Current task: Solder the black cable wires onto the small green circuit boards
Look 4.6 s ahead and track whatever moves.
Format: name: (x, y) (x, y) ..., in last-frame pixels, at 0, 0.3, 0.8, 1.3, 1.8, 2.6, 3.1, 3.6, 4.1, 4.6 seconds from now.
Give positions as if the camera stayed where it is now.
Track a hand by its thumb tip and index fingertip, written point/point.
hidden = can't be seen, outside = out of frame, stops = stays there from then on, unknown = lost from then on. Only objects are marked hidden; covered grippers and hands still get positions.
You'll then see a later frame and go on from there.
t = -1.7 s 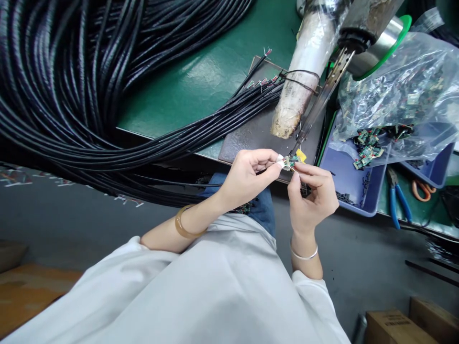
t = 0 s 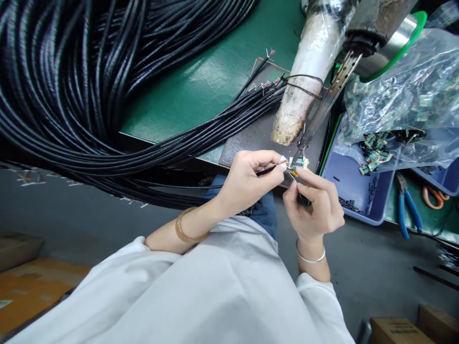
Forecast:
small green circuit board: (297, 163) (295, 166) (299, 160) (299, 174) (301, 186) (296, 187) (297, 190) (294, 186) (293, 187) (291, 190)
black cable with stripped wires: (265, 171) (264, 174) (266, 170) (267, 180) (262, 189) (262, 191) (264, 193) (264, 192) (263, 192) (259, 189)
left hand: (286, 168)/(289, 175) (288, 174)/(289, 176) (289, 168)/(286, 172) (288, 182)/(286, 186) (289, 194)/(286, 190) (284, 194)/(279, 194) (286, 198)/(283, 196) (283, 193)/(277, 195) (283, 195)/(278, 196) (284, 191)/(278, 195)
right hand: (292, 182)/(293, 190) (294, 181)/(296, 189) (295, 175)/(295, 181) (308, 180)/(314, 180) (320, 189)/(321, 184) (297, 197)/(293, 184) (306, 200)/(302, 187) (295, 201)/(293, 186) (296, 200)/(292, 186) (322, 201)/(331, 187)

